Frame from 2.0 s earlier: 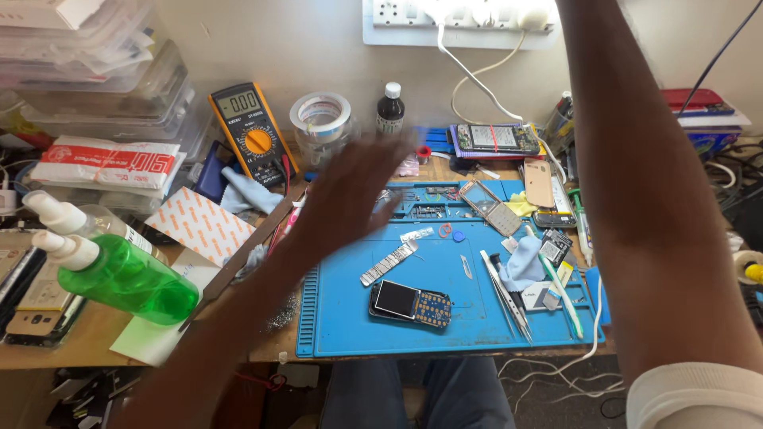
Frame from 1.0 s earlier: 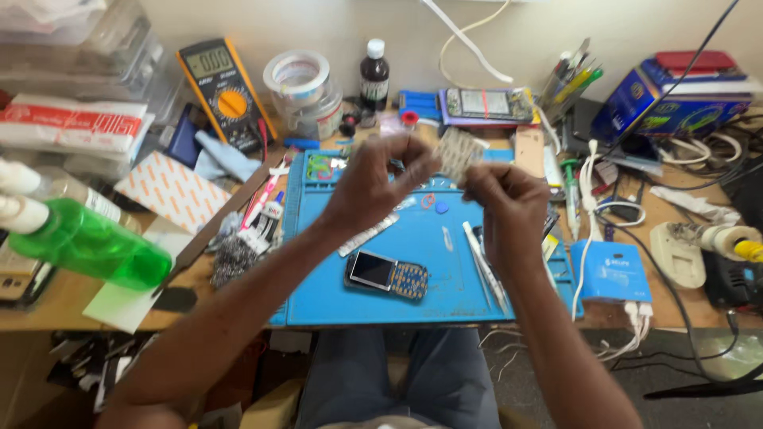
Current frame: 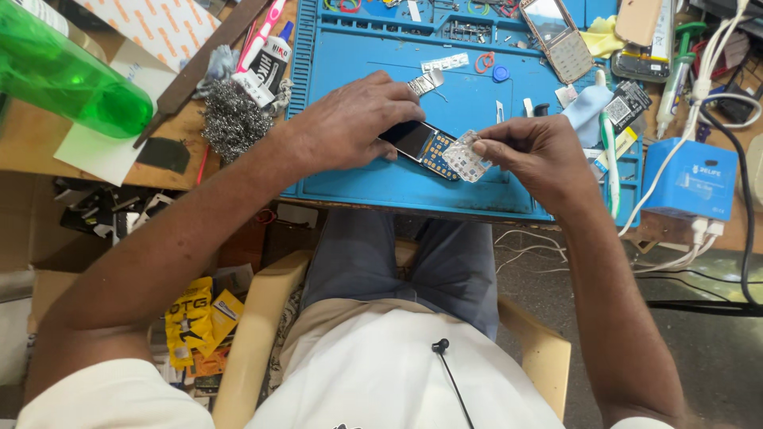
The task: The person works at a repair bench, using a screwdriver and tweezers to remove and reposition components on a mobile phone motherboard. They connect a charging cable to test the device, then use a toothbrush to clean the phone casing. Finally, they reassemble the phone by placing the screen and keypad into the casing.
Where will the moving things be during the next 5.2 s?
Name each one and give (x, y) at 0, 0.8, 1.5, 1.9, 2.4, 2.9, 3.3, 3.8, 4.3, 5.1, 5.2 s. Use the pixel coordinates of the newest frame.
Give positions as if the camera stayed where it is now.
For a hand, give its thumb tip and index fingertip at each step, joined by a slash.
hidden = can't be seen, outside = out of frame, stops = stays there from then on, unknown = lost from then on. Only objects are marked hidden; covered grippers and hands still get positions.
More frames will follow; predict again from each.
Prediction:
phone motherboard with screen: (427, 147) (425, 145) (425, 147) (426, 150) (458, 103) (457, 99) (456, 102) stops
white keypad dome sheet: (467, 157) (453, 159) (488, 143) (464, 164) (463, 135) (458, 140) (464, 133) stops
left hand: (392, 162)/(423, 114) (401, 182)/(413, 160) (390, 161)/(415, 108) (394, 151)/(412, 114) (419, 100)/(444, 88) (437, 113)/(452, 96) (434, 117)/(447, 95) (438, 124)/(450, 95) stops
right hand: (479, 147)/(477, 141) (457, 144)/(459, 139) (495, 127)/(489, 130) (470, 151)/(467, 149) (481, 118)/(479, 116) (475, 128)/(476, 125) (481, 124)/(479, 122) (475, 123)/(474, 124) stops

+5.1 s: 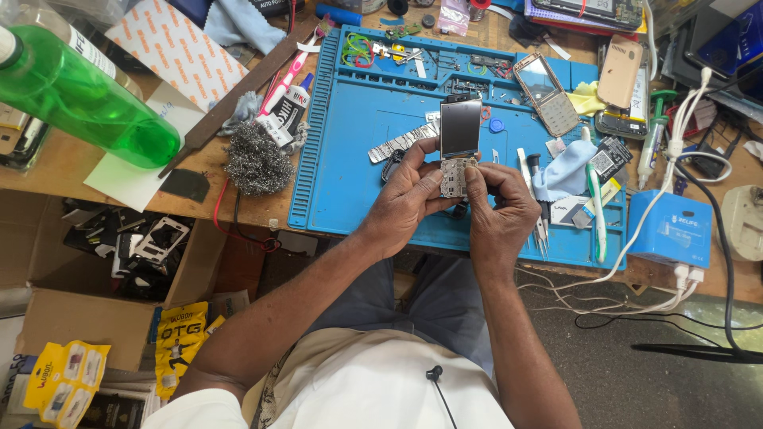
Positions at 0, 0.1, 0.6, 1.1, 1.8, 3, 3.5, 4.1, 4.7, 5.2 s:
phone motherboard with screen: (459, 153) (460, 153) (461, 152) (459, 154) (447, 157) (464, 153) (465, 152) (466, 152) (463, 162) (461, 170)
white keypad dome sheet: (457, 178) (457, 178) (457, 178) (456, 178) (448, 182) (458, 180) (459, 176) (461, 175) (456, 187) (451, 196)
left hand: (439, 170)/(449, 143) (439, 170)/(450, 143) (438, 171)/(449, 143) (440, 175)/(451, 145) (432, 179)/(439, 148) (444, 179)/(452, 145) (448, 186)/(450, 138) (449, 188)/(452, 137) (449, 172)/(450, 178) (455, 178)/(450, 183)
right hand: (469, 172)/(470, 171) (469, 172)/(470, 171) (469, 171)/(470, 171) (468, 173)/(469, 171) (458, 176)/(464, 169) (477, 172)/(481, 159) (467, 187)/(480, 155) (461, 190)/(480, 154) (472, 178)/(474, 168) (460, 184)/(470, 178)

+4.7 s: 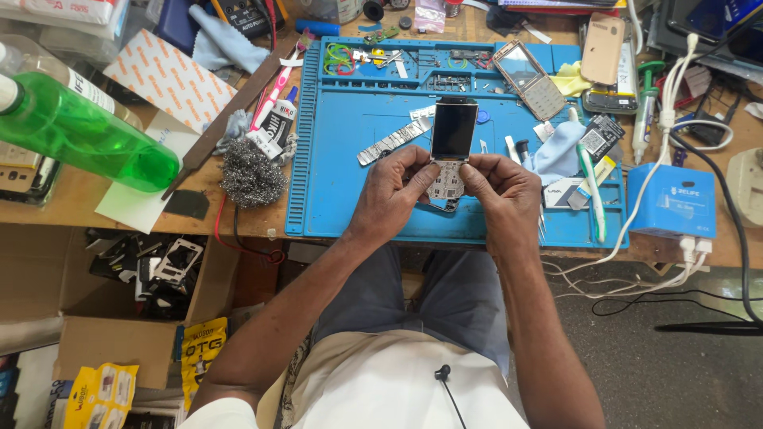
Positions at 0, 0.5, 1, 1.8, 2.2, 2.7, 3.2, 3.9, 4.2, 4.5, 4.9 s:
phone motherboard with screen: (451, 155) (450, 163) (449, 146) (511, 134) (494, 165) (467, 168) (428, 187) (432, 193) stops
white keypad dome sheet: (447, 180) (443, 190) (444, 172) (504, 162) (506, 190) (483, 188) (448, 198) (451, 203) stops
left hand: (437, 166)/(440, 172) (444, 171)/(441, 177) (434, 176)/(437, 171) (404, 180)/(411, 140) (388, 202)/(405, 141) (417, 200)/(412, 125) (401, 183)/(407, 150) (404, 191)/(414, 158) stops
right hand: (463, 170)/(464, 159) (450, 176)/(459, 170) (451, 184)/(459, 152) (516, 161)/(520, 146) (520, 173)/(513, 157) (491, 174)/(482, 159) (507, 193)/(508, 166) (502, 212)/(508, 189) (489, 218)/(491, 190) (486, 220)/(487, 192) (485, 219)/(481, 203)

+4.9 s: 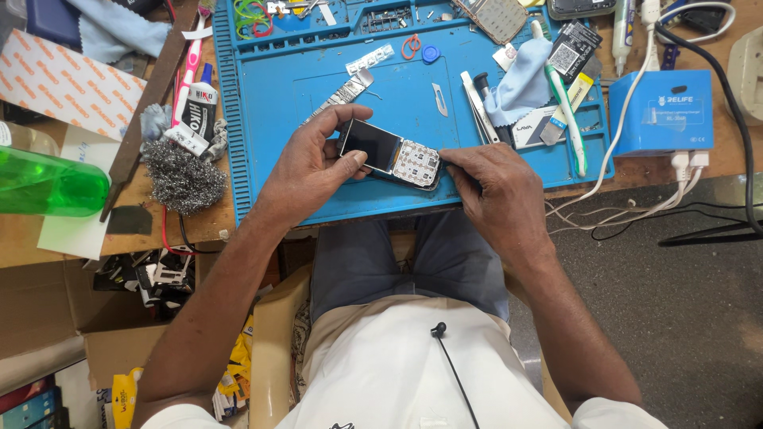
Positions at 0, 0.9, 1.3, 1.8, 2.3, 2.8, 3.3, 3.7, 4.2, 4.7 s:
phone motherboard with screen: (393, 156) (392, 161) (392, 163) (391, 154) (387, 149) (388, 151) (387, 153) (387, 152) (384, 154) (379, 145)
white keypad dome sheet: (416, 163) (416, 167) (415, 168) (416, 152) (411, 149) (413, 150) (411, 153) (411, 153) (410, 155) hidden
black phone housing frame: (397, 164) (397, 164) (395, 166) (393, 154) (386, 149) stops
left hand: (363, 157)/(368, 116) (365, 183)/(364, 129) (367, 190)/(395, 133) (378, 182)/(382, 131) (370, 178)/(375, 128) (368, 178)/(375, 128) (368, 181)/(374, 130) (369, 179)/(376, 129) (367, 181)/(375, 131) (357, 166)/(372, 146)
right hand: (452, 172)/(444, 155) (457, 168)/(453, 148) (459, 167)/(458, 146) (446, 151)/(447, 132) (445, 135)/(445, 130) (443, 131)/(440, 133) (441, 131)/(435, 137) (441, 136)/(437, 139) (436, 138)/(431, 143) (434, 162)/(431, 137)

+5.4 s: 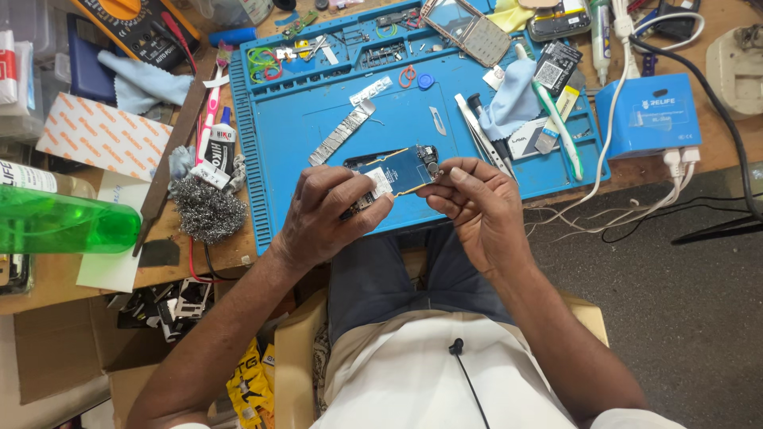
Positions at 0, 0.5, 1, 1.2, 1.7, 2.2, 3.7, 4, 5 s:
phone motherboard with screen: (387, 178) (387, 178) (378, 166) (374, 171) (388, 178) (392, 180) (390, 178) stops
white keypad dome sheet: hidden hidden (403, 159) (397, 166) (410, 175) (414, 179) (411, 174) stops
left hand: (377, 205)/(388, 204) (375, 200)/(387, 195) (358, 172)/(374, 146) (374, 196)/(374, 153) (390, 201)/(385, 160) (388, 206)/(391, 158) (389, 201)/(387, 157) stops
right hand: (458, 173)/(444, 167) (458, 171)/(447, 166) (437, 191)/(441, 129) (437, 194)/(444, 134) (447, 173)/(442, 155) (448, 155)/(438, 158) (471, 162)/(471, 142) (467, 166)/(467, 146) (451, 168)/(451, 148)

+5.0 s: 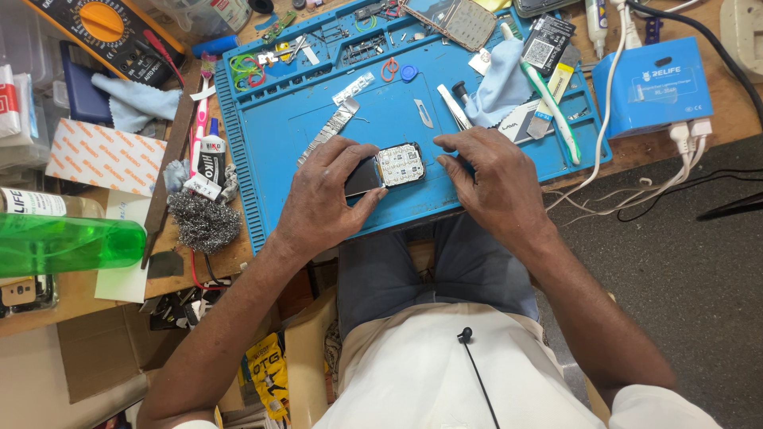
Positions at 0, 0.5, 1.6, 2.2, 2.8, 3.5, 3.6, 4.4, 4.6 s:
phone motherboard with screen: (379, 170) (361, 147) (364, 158) (376, 166) (368, 160) (364, 171) stops
white keypad dome sheet: (401, 164) hidden (386, 148) (398, 159) (388, 153) (383, 165) stops
black phone housing frame: (381, 168) (383, 170) (383, 170) (381, 160) (372, 159) (366, 170) stops
left hand: (383, 193)/(375, 152) (347, 153)/(366, 153) (364, 179)/(363, 146) (379, 189)/(368, 144) (368, 186)/(357, 140) (365, 197)/(353, 151) stops
right hand: (442, 161)/(440, 140) (437, 153)/(434, 132) (450, 134)/(453, 115) (436, 176)/(434, 138) (425, 187)/(424, 140) (423, 198)/(421, 157) (424, 199)/(421, 157) (417, 201)/(409, 159) (417, 202)/(411, 159)

